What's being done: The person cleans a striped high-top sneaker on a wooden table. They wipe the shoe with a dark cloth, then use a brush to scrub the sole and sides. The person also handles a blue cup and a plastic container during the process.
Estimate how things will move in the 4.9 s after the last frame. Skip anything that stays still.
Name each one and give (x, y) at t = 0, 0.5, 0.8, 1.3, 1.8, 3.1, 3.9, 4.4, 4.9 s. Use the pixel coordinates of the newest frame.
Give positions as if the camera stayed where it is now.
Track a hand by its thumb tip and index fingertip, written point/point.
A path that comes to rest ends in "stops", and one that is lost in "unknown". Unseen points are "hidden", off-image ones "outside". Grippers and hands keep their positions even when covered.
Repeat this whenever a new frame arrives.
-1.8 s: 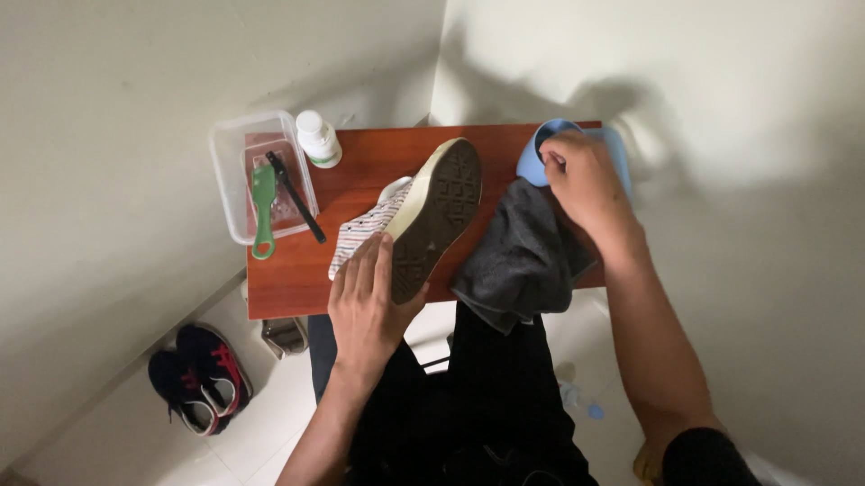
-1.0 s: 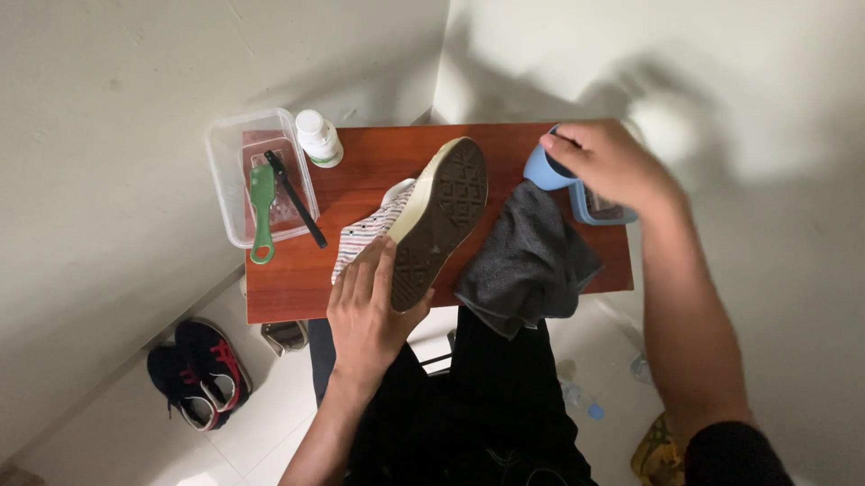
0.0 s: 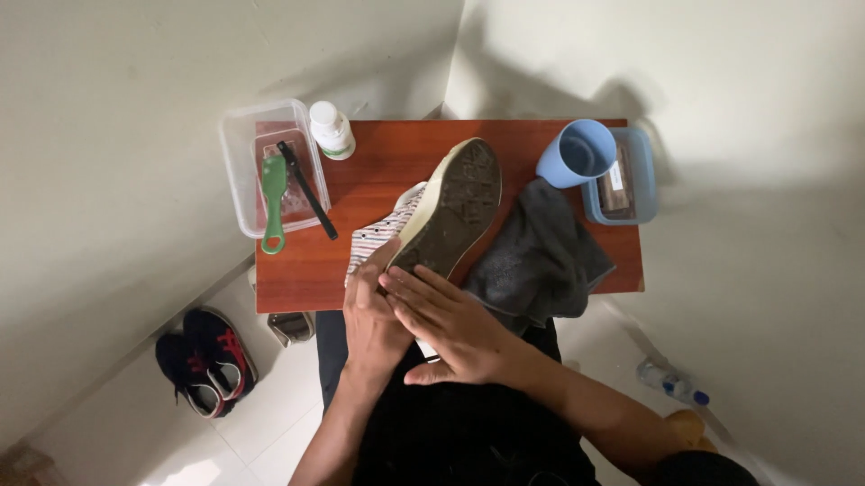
wooden scrub brush: (615, 182) (615, 182) (615, 182) (615, 182) (629, 189) (480, 262) (431, 289) (425, 295) (426, 308)
left hand: (424, 283)/(385, 263) (428, 284)/(380, 260) (437, 286)/(407, 252) (452, 293)/(432, 260) (598, 276)/(600, 247) (446, 308)/(438, 272) (422, 303)/(401, 262) (438, 302)/(404, 253) (436, 301)/(404, 247)
right hand: (401, 391)/(384, 305) (414, 397)/(386, 303) (438, 279)/(453, 208) (469, 290)/(491, 231) (614, 205)/(625, 195) (475, 276)/(503, 232) (441, 299)/(462, 253) (439, 301)/(446, 256) (437, 316)/(438, 281)

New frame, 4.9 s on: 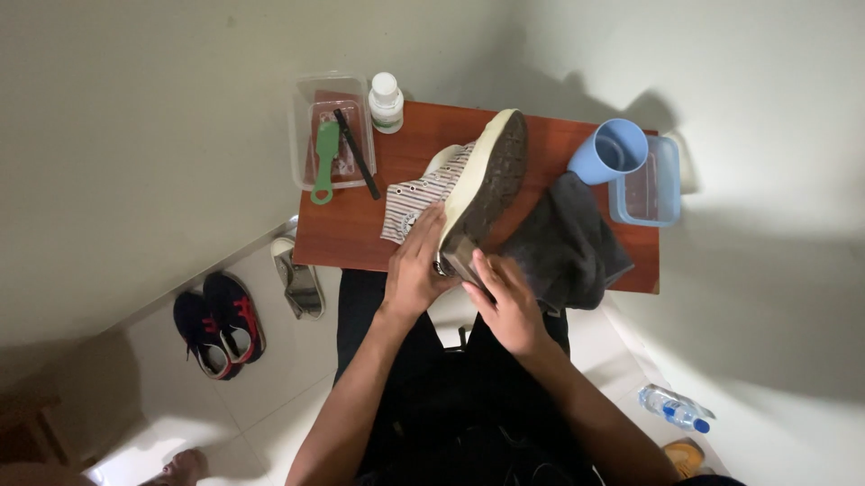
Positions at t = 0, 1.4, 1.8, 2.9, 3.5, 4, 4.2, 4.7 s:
wooden scrub brush: (468, 263) (445, 243) (449, 247) (471, 260) (464, 253) (468, 253) (445, 230) (453, 230)
left hand: (466, 275)/(446, 217) (462, 268)/(439, 206) (475, 261)/(441, 212) (480, 271)/(445, 207) (481, 267)/(443, 208) (478, 266)/(441, 209) stops
right hand: (465, 287)/(474, 251) (450, 271)/(445, 236) (456, 275)/(452, 242) (481, 288)/(476, 252) (471, 283)/(470, 242) (478, 282)/(476, 241) (455, 254)/(454, 212) (461, 253)/(460, 209)

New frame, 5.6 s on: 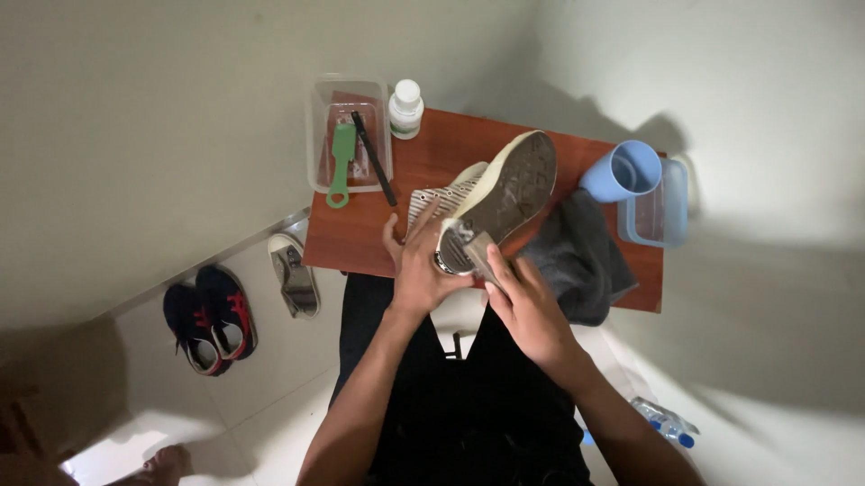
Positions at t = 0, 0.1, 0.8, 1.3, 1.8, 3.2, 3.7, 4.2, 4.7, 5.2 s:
wooden scrub brush: (484, 259) (469, 241) (454, 231) (454, 231) (457, 247) (452, 240) (444, 243) (445, 238) (449, 234) (459, 246)
left hand: (489, 281)/(456, 219) (490, 274)/(455, 220) (483, 266)/(456, 217) (483, 262)/(456, 217) (482, 267)/(457, 221) (483, 262)/(459, 223) (476, 260)/(458, 224) (481, 260)/(456, 222) (487, 269)/(459, 223) (485, 272)/(458, 224)
right hand: (491, 288)/(490, 248) (473, 262)/(472, 222) (462, 261)/(460, 219) (461, 260)/(459, 218) (460, 273)/(456, 233) (457, 263)/(456, 224) (449, 267)/(447, 229) (451, 262)/(449, 223) (454, 258)/(454, 218) (465, 269)/(465, 227)

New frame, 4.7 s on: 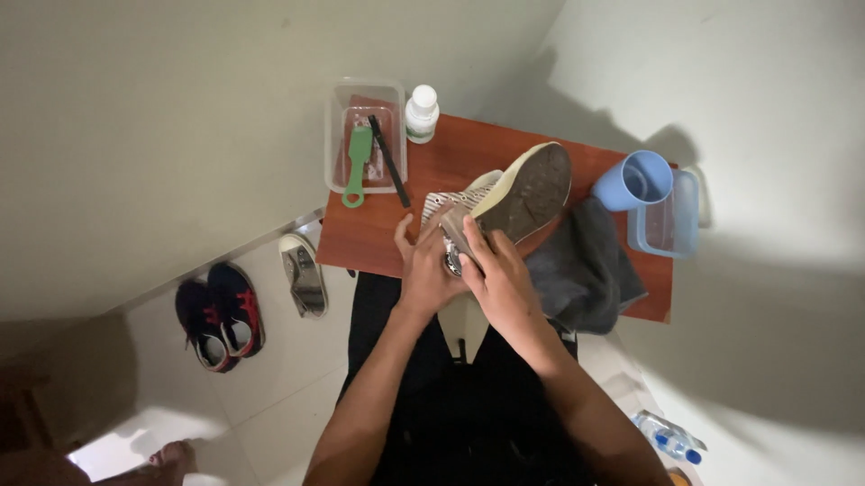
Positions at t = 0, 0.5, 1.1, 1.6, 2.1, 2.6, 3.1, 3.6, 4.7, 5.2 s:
wooden scrub brush: (459, 234) (468, 246) (464, 236) (479, 247) (491, 265) (498, 274) (479, 252) (469, 233) (456, 240) (457, 247)
right hand: (463, 258)/(465, 218) (473, 270)/(475, 228) (469, 257)/(471, 218) (482, 269)/(484, 225) (495, 291)/(497, 249) (498, 303)/(502, 261) (480, 275)/(483, 234) (471, 256)/(475, 218) (459, 265)/(459, 228) (459, 270)/(458, 231)

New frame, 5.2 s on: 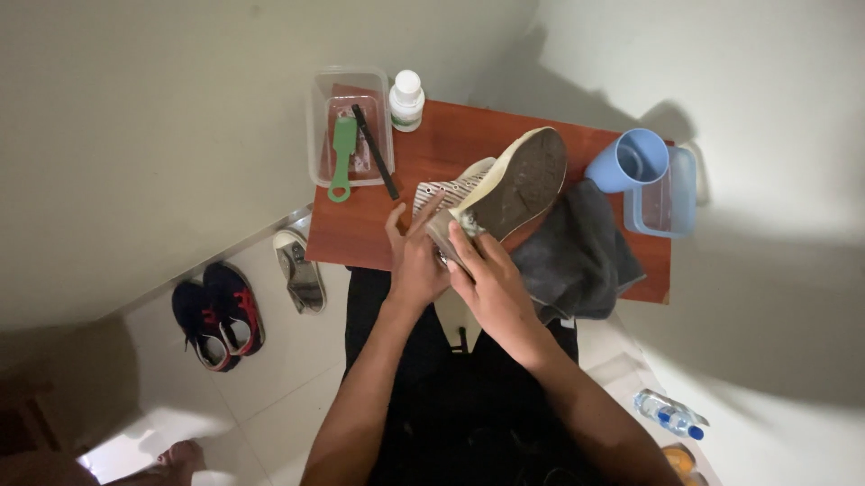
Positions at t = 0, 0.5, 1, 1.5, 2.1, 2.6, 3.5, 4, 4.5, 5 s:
striped high-top sneaker: (497, 192) (494, 193) (494, 194) (493, 197) (495, 199) (497, 200) (503, 207) stops
wooden scrub brush: (447, 238) (463, 244) (477, 257) (484, 265) (483, 257) (464, 231) (491, 262) (481, 250) (467, 235) (466, 233)
left hand: (480, 253)/(458, 217) (477, 266)/(463, 219) (489, 279)/(460, 220) (486, 274)/(459, 217) (486, 265)/(459, 217) (483, 271)/(457, 217) (477, 280)/(454, 214) (475, 272)/(459, 218) (478, 273)/(455, 218) (484, 271)/(456, 220)
right hand: (451, 262)/(448, 221) (466, 268)/(467, 226) (481, 284)/(483, 241) (487, 293)/(492, 252) (486, 284)/(493, 244) (469, 255)/(473, 215) (490, 285)/(497, 243) (482, 273)/(489, 235) (468, 253)/(474, 212) (467, 251)/(474, 210)

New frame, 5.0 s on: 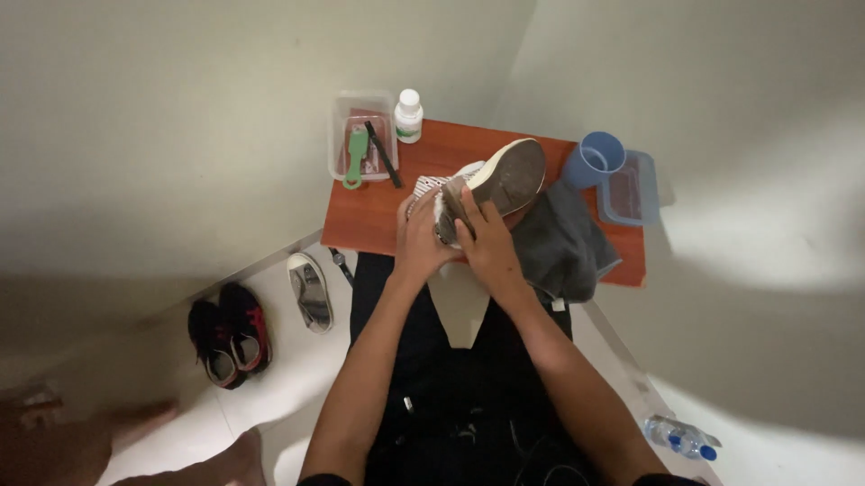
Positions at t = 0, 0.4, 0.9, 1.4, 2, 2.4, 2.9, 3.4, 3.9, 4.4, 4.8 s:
wooden scrub brush: (457, 207) (459, 210) (458, 224) (465, 231) (467, 229) (466, 221) (454, 206) (457, 200) (475, 232) (476, 244) (456, 208)
right hand: (458, 222)/(463, 187) (460, 232)/(465, 197) (462, 246)/(463, 214) (467, 254)/(470, 219) (471, 253)/(473, 218) (466, 245)/(471, 210) (456, 226)/(460, 194) (458, 220)/(463, 186) (478, 251)/(485, 216) (477, 267)/(484, 231) (455, 229)/(465, 196)

